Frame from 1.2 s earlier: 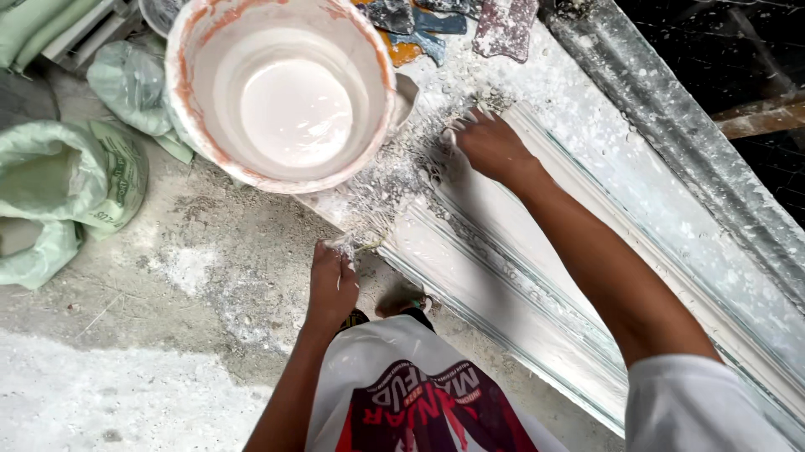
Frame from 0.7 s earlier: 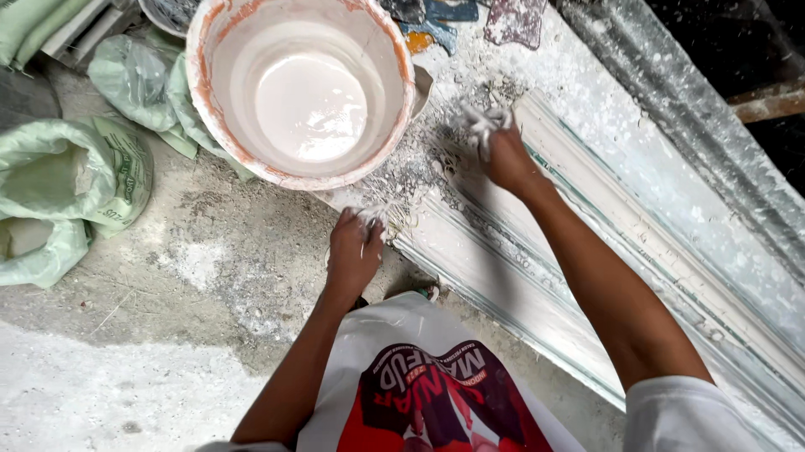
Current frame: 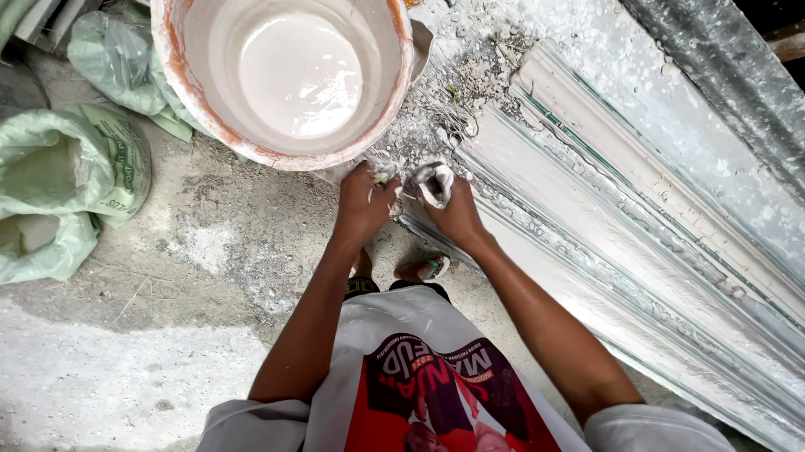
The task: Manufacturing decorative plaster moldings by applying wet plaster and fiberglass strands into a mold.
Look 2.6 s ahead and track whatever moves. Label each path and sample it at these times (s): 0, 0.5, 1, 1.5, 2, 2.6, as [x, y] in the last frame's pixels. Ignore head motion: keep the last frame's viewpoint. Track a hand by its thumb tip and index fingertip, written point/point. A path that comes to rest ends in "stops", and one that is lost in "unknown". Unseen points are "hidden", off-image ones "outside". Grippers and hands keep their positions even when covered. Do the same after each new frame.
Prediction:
plaster-coated tuft of fiberglass strands: [384, 178] [392, 187] [381, 166] [395, 180] [409, 187] [408, 175]
left hand: [392, 178]/[390, 179] [394, 184]/[387, 198] [381, 170]/[376, 168] [389, 183]/[381, 184] [401, 220]/[395, 223] [424, 225]/[413, 215]
right hand: [415, 191]/[419, 182] [402, 214]/[418, 178] [413, 193]/[418, 189] [429, 202]/[440, 198] [436, 205]/[445, 206] [439, 216]/[454, 214]

